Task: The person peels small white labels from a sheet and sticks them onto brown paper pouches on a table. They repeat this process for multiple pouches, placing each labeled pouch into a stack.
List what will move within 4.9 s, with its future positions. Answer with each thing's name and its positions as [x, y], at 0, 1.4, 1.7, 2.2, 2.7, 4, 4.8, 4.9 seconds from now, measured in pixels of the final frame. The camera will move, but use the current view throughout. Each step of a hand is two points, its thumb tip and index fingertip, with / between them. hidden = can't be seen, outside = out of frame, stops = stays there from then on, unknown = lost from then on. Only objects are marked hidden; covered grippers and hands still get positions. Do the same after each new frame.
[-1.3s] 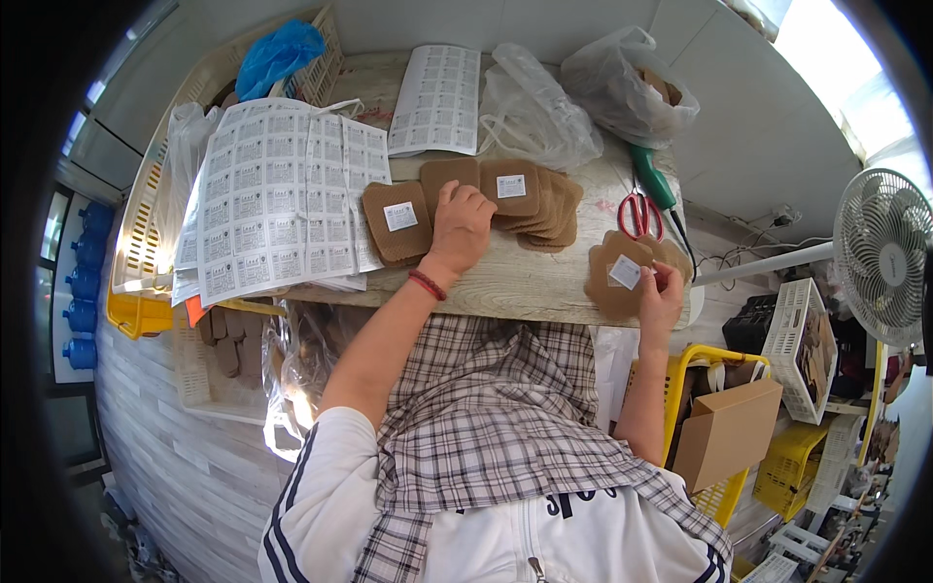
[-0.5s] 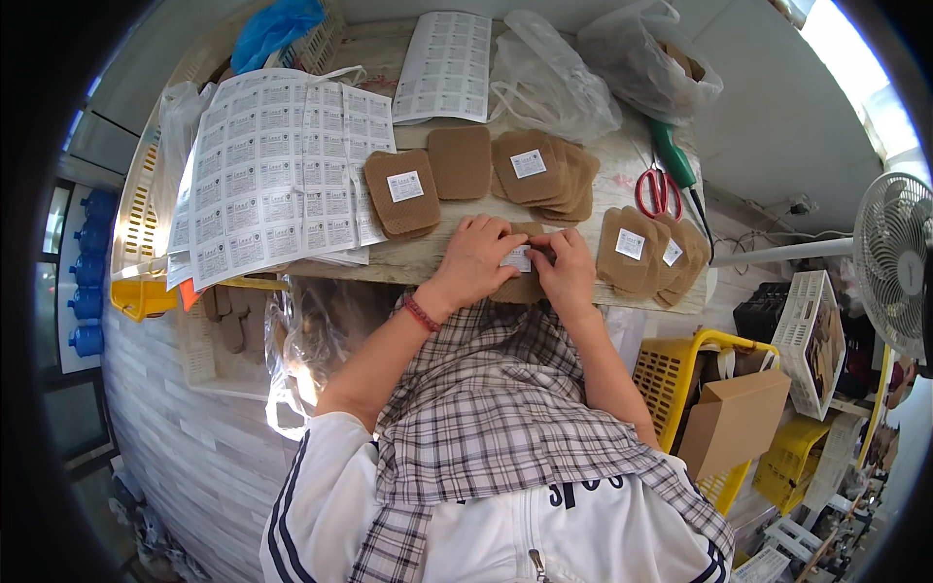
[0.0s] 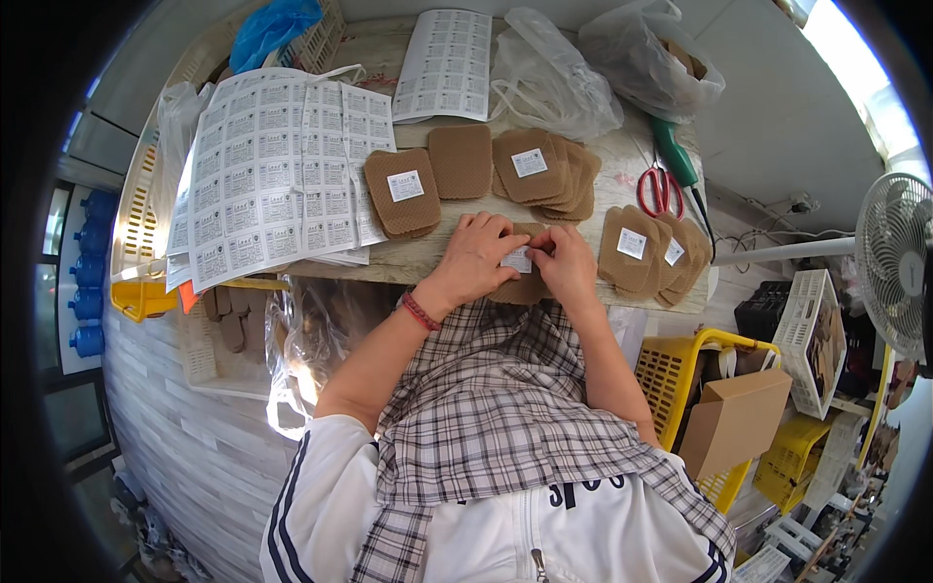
brown pouch: [518, 262] [513, 256] [513, 256] [514, 255] [514, 256] [629, 258] stops
brown pouch: [528, 165] [528, 165] [528, 165] [528, 165] [528, 165] [531, 201] [515, 269] [515, 268]
small white label: [518, 258] [517, 248] [517, 248] [519, 249] [517, 251] [632, 255] stops
small white label: [528, 162] [528, 162] [528, 162] [528, 162] [528, 162] [532, 202] [515, 264] [515, 264]
left hand: [514, 278]/[526, 241] [494, 273]/[498, 264] [493, 273]/[497, 256] [492, 272]/[497, 252] [490, 274]/[510, 255] [506, 232]/[507, 227] [509, 285]/[523, 244] [509, 285]/[523, 244]
right hand: [531, 252]/[538, 248] [533, 243]/[541, 241] [533, 243]/[539, 241] [534, 242]/[540, 240] [531, 244]/[539, 241] [644, 246]/[654, 235] [530, 259]/[537, 254] [531, 259]/[537, 254]

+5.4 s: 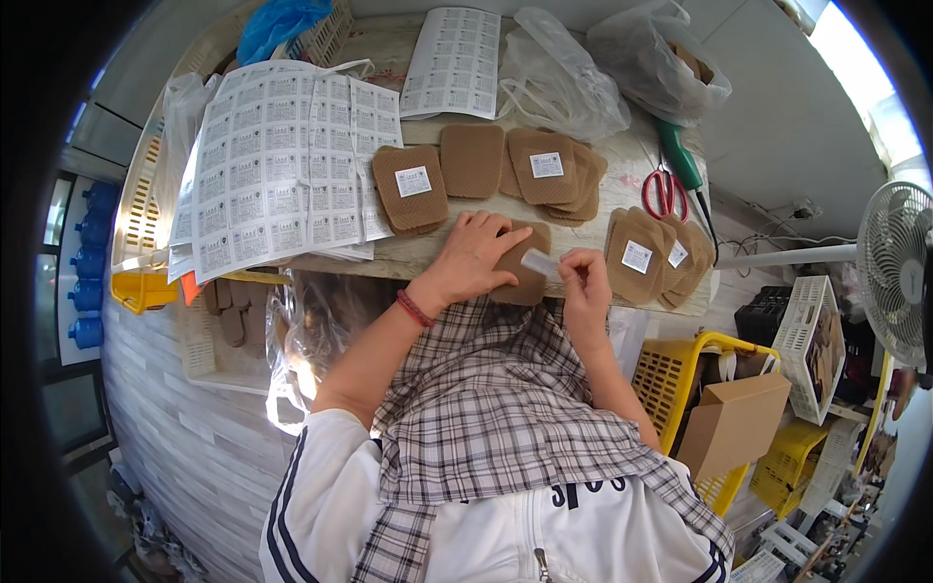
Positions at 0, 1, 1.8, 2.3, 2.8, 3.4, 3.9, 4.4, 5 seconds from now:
brown pouch: [520, 262] [518, 254] [518, 255] [584, 260] [628, 263] stops
brown pouch: [545, 168] [545, 168] [545, 168] [545, 168] [523, 227] [518, 252] stops
small white label: [541, 264] [521, 246] [521, 248] [589, 250] [607, 256] [628, 263] stops
small white label: [545, 165] [545, 165] [545, 165] [545, 165] [525, 225] [520, 248] [519, 250] [519, 251] [543, 240]
left hand: [510, 275]/[524, 237] [496, 273]/[503, 260] [493, 275]/[511, 258] [521, 214]/[528, 196] [502, 259]/[507, 251] [515, 269]/[527, 229] [515, 270]/[527, 231] [516, 270]/[528, 231] [505, 269]/[514, 245]
right hand: [556, 266]/[562, 266] [538, 240]/[544, 239] [534, 243]/[541, 227] [615, 249]/[625, 230] [597, 248]/[604, 236] [535, 243]/[541, 237] [535, 242]/[541, 238] [536, 247]/[541, 244] [560, 239]/[564, 241]

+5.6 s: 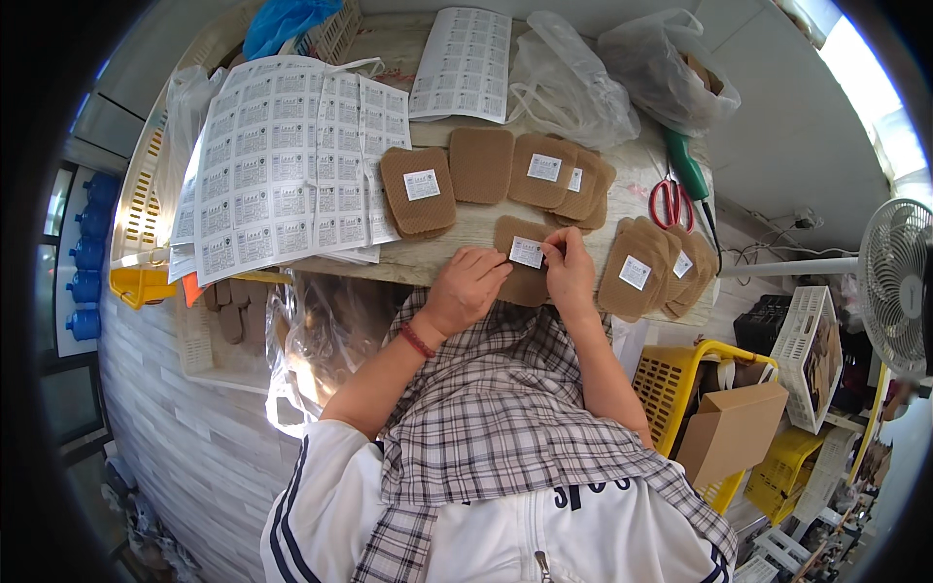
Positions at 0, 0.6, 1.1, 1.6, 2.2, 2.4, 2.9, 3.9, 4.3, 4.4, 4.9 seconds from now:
brown pouch: [523, 261] [523, 260] [522, 260] [523, 264] [630, 263] stops
brown pouch: [542, 171] [542, 171] [542, 171] [542, 171] [543, 194] [520, 263] [522, 272] [521, 262] stops
small white label: [528, 252] [526, 254] [524, 254] [526, 258] [633, 258] stops
small white label: [544, 168] [544, 168] [544, 168] [544, 168] [544, 194] [521, 261] [522, 267] [536, 257] [522, 254] stops
left hand: [500, 280]/[508, 268] [499, 278]/[509, 259] [498, 280]/[513, 264] [502, 264]/[517, 245] [525, 223]/[527, 215] [513, 302]/[514, 294] [515, 284]/[529, 243] [505, 271]/[512, 241] [493, 278]/[501, 266] [493, 278]/[500, 266] [494, 275]/[504, 258]
right hand: [545, 246]/[550, 245] [544, 248]/[549, 246] [540, 250]/[546, 240] [550, 248]/[555, 242] [628, 251]/[637, 240] [560, 261]/[565, 252] [537, 260]/[545, 254] [554, 252]/[559, 253] [540, 245]/[546, 244] stops

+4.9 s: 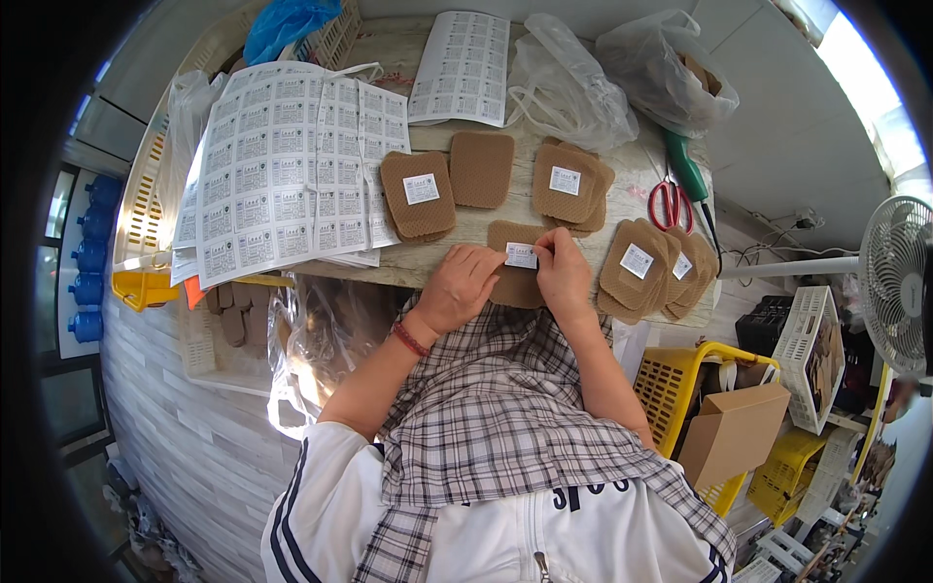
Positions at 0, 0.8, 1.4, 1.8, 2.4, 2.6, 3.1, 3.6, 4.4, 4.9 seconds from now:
brown pouch: [518, 262] [517, 261] [638, 269] stops
brown pouch: [564, 182] [564, 182] [564, 179] [523, 255] stops
small white label: [520, 255] [520, 255] [640, 266] stops
small white label: [564, 181] [564, 181] [564, 177] [524, 252] [521, 256] [521, 257] [521, 282] [521, 252] stops
left hand: [493, 278]/[504, 261] [489, 282]/[515, 263] [533, 207]/[548, 191] [501, 288]/[511, 271] [520, 278]/[531, 238] [519, 280]/[530, 239] [517, 279]/[529, 239] [499, 280]/[506, 268] stops
right hand: [539, 247]/[545, 246] [540, 249]/[545, 238] [678, 261]/[687, 253] [561, 259]/[567, 248] [538, 253]/[544, 246] [537, 253]/[544, 247] [543, 282]/[548, 284] [543, 245]/[547, 244] [540, 242]/[545, 241] [534, 248]/[540, 228]

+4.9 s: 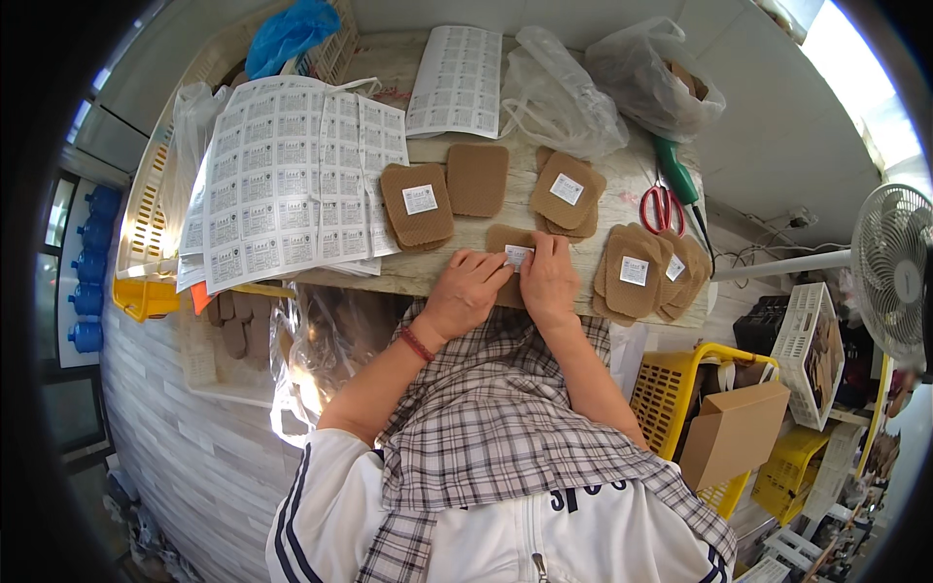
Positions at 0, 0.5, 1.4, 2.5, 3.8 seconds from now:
brown pouch: [513, 265] [576, 270] [626, 269] stops
brown pouch: [566, 189] [566, 189] [512, 270] stops
small white label: [518, 258] [582, 260] [626, 267] stops
small white label: [566, 188] [566, 188] [514, 267] [533, 285] [515, 258]
left hand: [494, 285]/[508, 269] [510, 232]/[525, 215] [503, 289]/[505, 267] [504, 284]/[516, 248] [488, 290]/[492, 278]
right hand: [530, 255]/[536, 235] [606, 260]/[617, 239] [529, 262]/[536, 252] [550, 276]/[555, 277] [533, 250]/[538, 248]

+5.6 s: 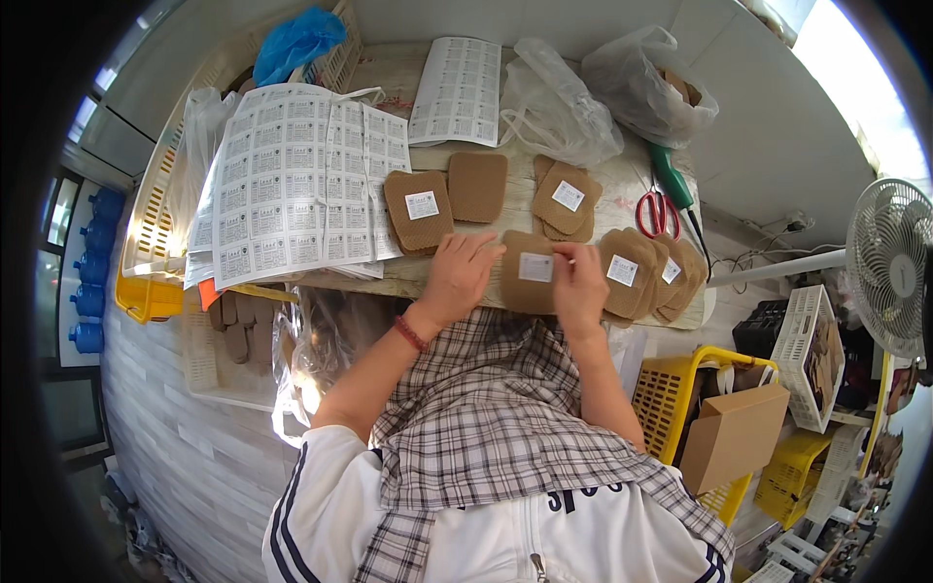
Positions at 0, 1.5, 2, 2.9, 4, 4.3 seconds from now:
brown pouch: [532, 273] [628, 283] stops
brown pouch: [567, 197] [514, 275] stops
small white label: [535, 267] [629, 282] stops
small white label: [569, 195] [514, 271] [514, 279] [516, 262] stops
left hand: [488, 269]/[503, 248] [508, 290]/[512, 252] [507, 291]/[513, 251] [489, 289]/[493, 278] [487, 289]/[506, 271] [486, 291]/[507, 273]
right hand: [559, 257]/[561, 249] [527, 265]/[533, 261] [533, 281]/[535, 280] [532, 253]/[537, 252] [526, 259]/[531, 249] [533, 257]/[542, 240]

